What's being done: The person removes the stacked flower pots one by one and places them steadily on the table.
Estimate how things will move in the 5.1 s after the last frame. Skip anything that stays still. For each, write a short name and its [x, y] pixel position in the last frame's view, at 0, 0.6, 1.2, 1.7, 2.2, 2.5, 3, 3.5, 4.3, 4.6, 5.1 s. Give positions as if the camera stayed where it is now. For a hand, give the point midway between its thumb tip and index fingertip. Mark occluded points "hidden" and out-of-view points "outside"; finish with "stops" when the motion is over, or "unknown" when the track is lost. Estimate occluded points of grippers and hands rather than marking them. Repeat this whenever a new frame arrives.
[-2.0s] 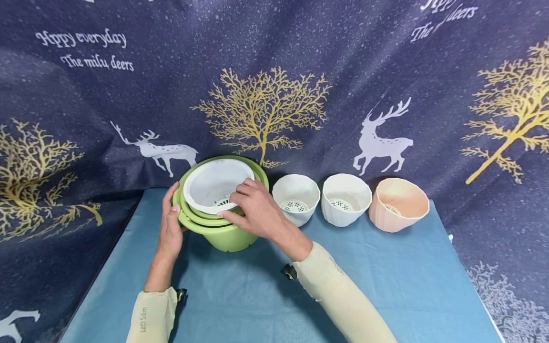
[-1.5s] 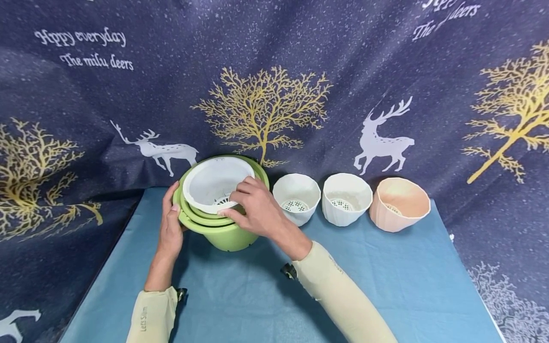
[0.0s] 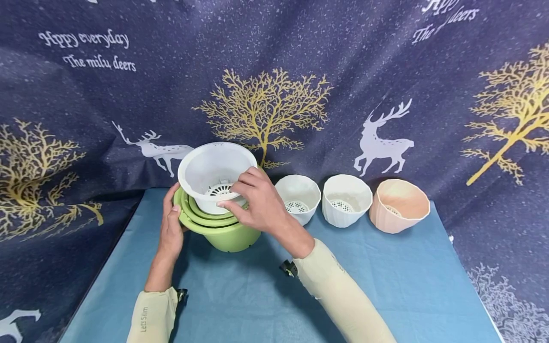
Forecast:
white round flower pot: [217, 177] [218, 171] [222, 165] [235, 168] [256, 171] [268, 176] [282, 186] [294, 198] [302, 215] [305, 221] [300, 232]
right hand: [223, 202] [226, 198] [233, 199] [247, 209] [267, 215] [278, 222] [293, 233] [302, 246] [314, 261] [316, 266] [313, 276]

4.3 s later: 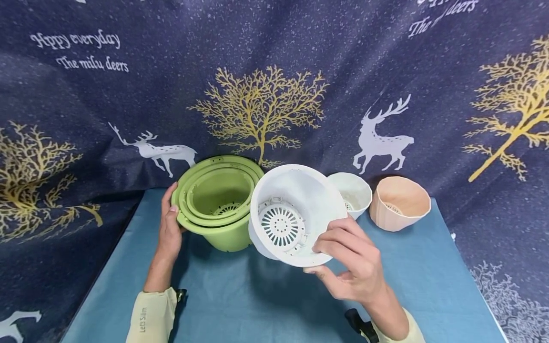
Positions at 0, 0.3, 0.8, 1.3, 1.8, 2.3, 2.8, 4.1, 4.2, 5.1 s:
white round flower pot: [297, 215] [300, 221] [295, 233] [293, 236] [291, 240] [289, 243] [285, 247] [280, 253] stops
right hand: [309, 261] [311, 266] [308, 276] [304, 278] [302, 279] [299, 282] [296, 285] [291, 288] stops

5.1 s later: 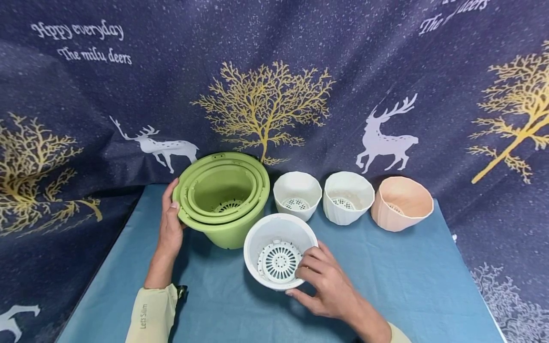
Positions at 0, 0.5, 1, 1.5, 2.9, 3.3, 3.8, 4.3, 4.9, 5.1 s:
right hand: [289, 287] [287, 284] [286, 275] [286, 265] [277, 233] [269, 225] [258, 218] [249, 213] [244, 213] [241, 215]

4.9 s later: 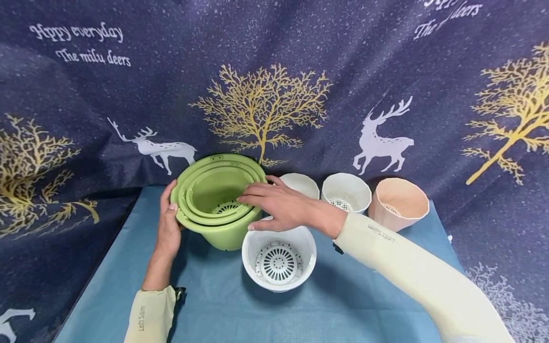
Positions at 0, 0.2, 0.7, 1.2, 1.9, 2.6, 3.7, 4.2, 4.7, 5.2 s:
right hand: [242, 214] [239, 216] [234, 217] [231, 217] [232, 217] [233, 220] [238, 215] [239, 214] [237, 211] [236, 207]

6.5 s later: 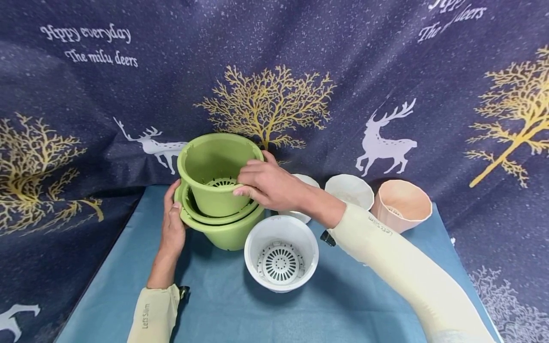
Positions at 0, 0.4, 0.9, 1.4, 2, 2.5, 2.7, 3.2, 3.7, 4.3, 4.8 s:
small green flower pot: [220, 174] [220, 171] [224, 166] [239, 162] [261, 163] [284, 168] [292, 170] [310, 178] [328, 185] [345, 196] [355, 203]
right hand: [239, 195] [242, 191] [248, 185] [265, 187] [288, 193] [310, 203] [318, 207] [337, 217] [349, 226] [365, 237] [374, 245]

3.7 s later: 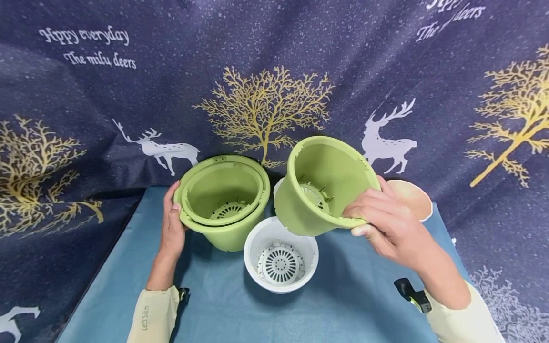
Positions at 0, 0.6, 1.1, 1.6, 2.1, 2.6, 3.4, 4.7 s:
small green flower pot: [326, 186] [344, 197] [354, 204] [365, 213] [368, 224] [365, 234] [359, 245] [354, 249]
right hand: [348, 227] [364, 238] [373, 246] [382, 256] [383, 267] [377, 277] [366, 284] [360, 289]

